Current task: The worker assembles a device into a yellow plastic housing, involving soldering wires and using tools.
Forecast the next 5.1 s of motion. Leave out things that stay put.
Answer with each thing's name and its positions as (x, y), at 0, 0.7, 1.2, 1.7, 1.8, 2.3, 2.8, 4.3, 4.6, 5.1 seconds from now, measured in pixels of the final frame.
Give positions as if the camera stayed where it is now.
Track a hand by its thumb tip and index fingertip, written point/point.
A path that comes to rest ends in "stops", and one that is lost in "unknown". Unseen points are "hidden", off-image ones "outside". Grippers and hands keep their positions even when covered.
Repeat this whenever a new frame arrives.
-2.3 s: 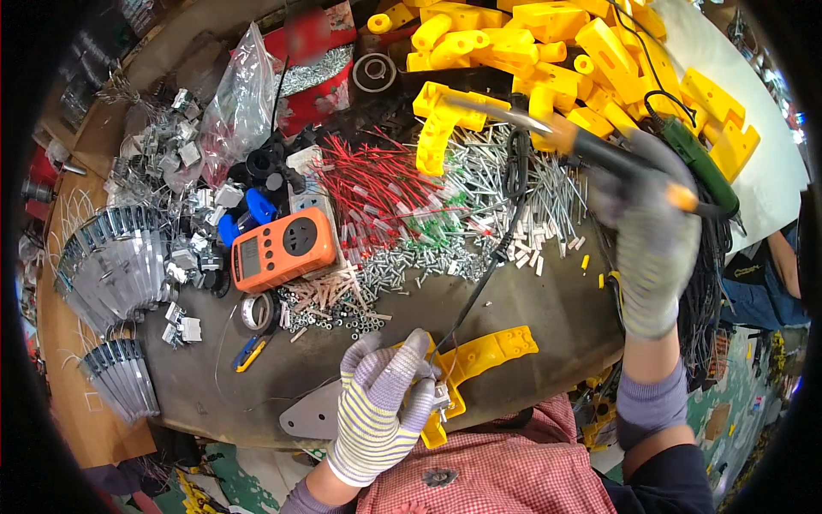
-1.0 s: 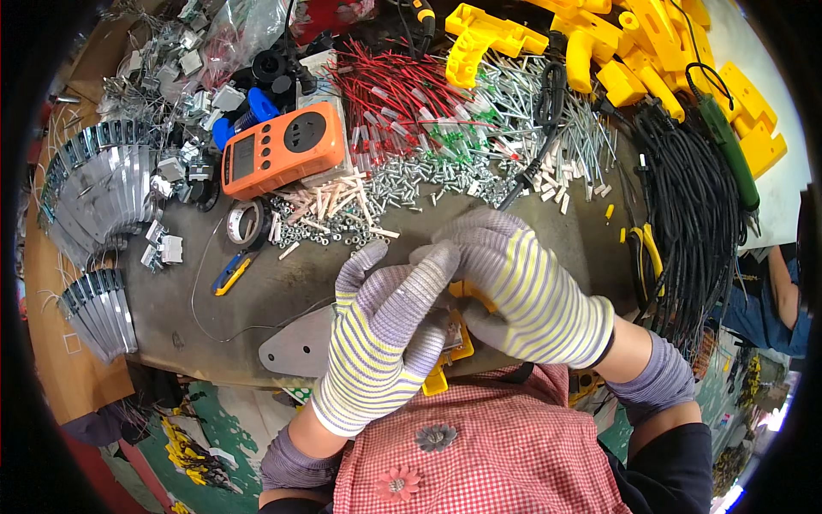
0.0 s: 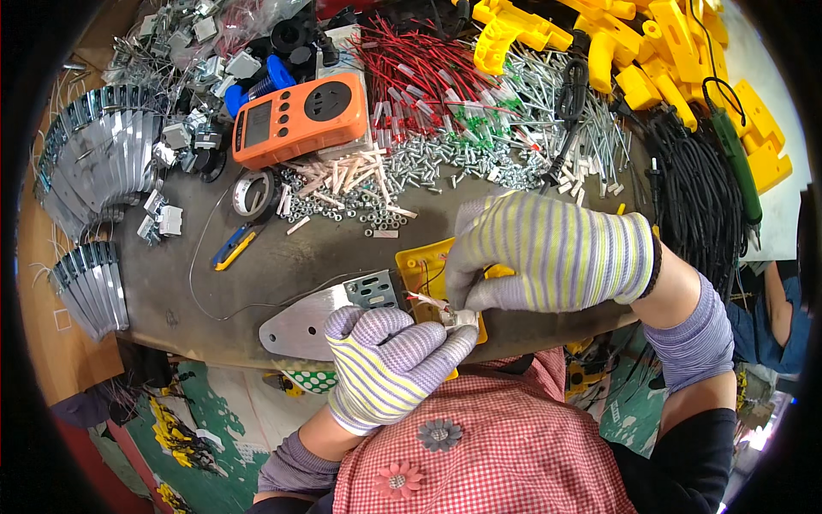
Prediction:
yellow plastic housing with cord: (437, 283) (448, 285) (456, 284) (459, 284) (458, 284) (456, 281) (451, 289) (448, 282) (434, 284) (519, 262)
slotted metal blade plate: (321, 319) (321, 319) (321, 319) (321, 319) (321, 319) (321, 319) (321, 319) (283, 333) hidden hidden
small white wired switch: (464, 319) (450, 321) (448, 326) (448, 327) (447, 328) (452, 328) (452, 321) (472, 309) hidden hidden
left hand: (442, 364)/(469, 337) (398, 304)/(410, 286) (426, 314)/(423, 300) (429, 325)/(433, 310) (432, 321)/(431, 311) (430, 318)/(432, 298) (395, 306)/(384, 292) (415, 332)/(420, 295) (404, 340)/(401, 286) (407, 324)/(414, 233)
right hand: (474, 299)/(465, 291) (464, 350)/(465, 311) (460, 348)/(453, 312) (460, 345)/(449, 318) (462, 344)/(451, 317) (460, 347)/(457, 313) (493, 325)/(477, 300) (450, 336)/(462, 302) (437, 346)/(426, 322) (439, 348)/(409, 308)

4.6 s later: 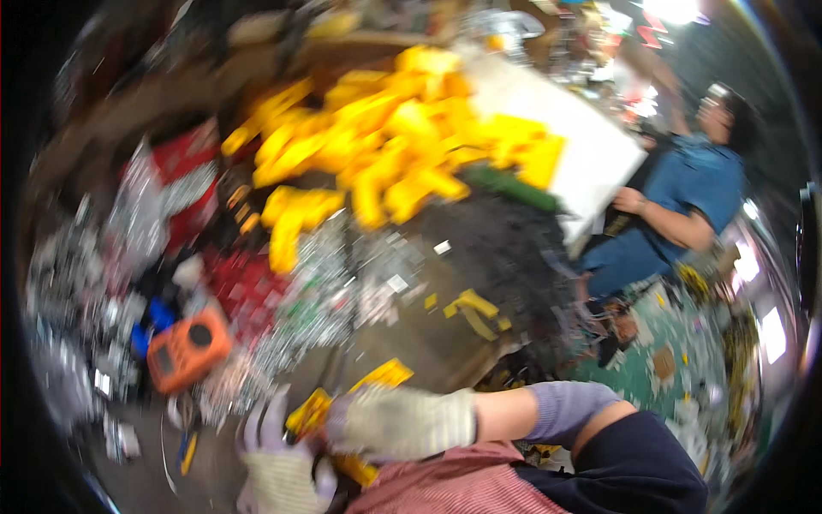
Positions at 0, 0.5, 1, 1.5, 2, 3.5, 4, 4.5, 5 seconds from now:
yellow plastic housing with cord: (331, 418) (376, 378) (377, 377) (374, 378) (371, 381) (348, 433) stops
slotted metal blade plate: hidden hidden hidden hidden hidden (320, 469) (321, 469) (316, 470) (268, 472)
small white wired switch: hidden hidden hidden hidden hidden (350, 439) (352, 436) (345, 435) (328, 428)
left hand: (335, 462)/(312, 428) (326, 448)/(296, 391) (327, 449)/(289, 393) (326, 450)/(309, 420) (323, 452)/(310, 424) (354, 492)/(301, 441) (352, 492)/(302, 443) (343, 489)/(293, 441) (349, 468)/(342, 429)
right hand: (356, 455)/(338, 442) (359, 455)/(322, 438) (355, 455)/(324, 440) (352, 454)/(343, 440) (341, 459)/(347, 443) (371, 457)/(360, 437) (375, 447)/(365, 435) (390, 456)/(364, 433) (369, 447)/(342, 429)

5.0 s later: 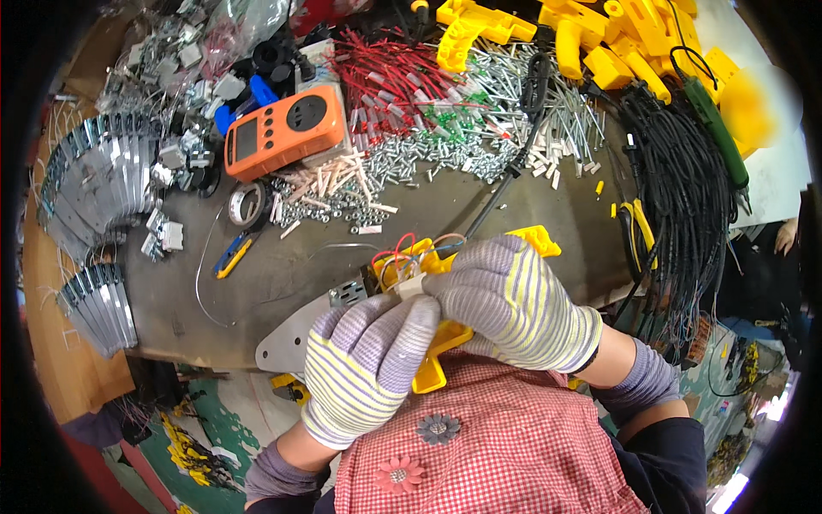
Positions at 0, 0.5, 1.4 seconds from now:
yellow plastic housing with cord: (434, 308) (430, 301) (461, 289)
slotted metal blade plate: (306, 332) (306, 332) (379, 354)
small white wired switch: (412, 289) (397, 294) hidden
green electric screwdriver: (717, 132) (717, 132) (753, 168)
left hand: (411, 347)/(431, 298) (386, 345)/(412, 318) (440, 293)/(409, 213)
right hand: (450, 332)/(431, 299) (488, 290)/(488, 253) (779, 162)/(748, 101)

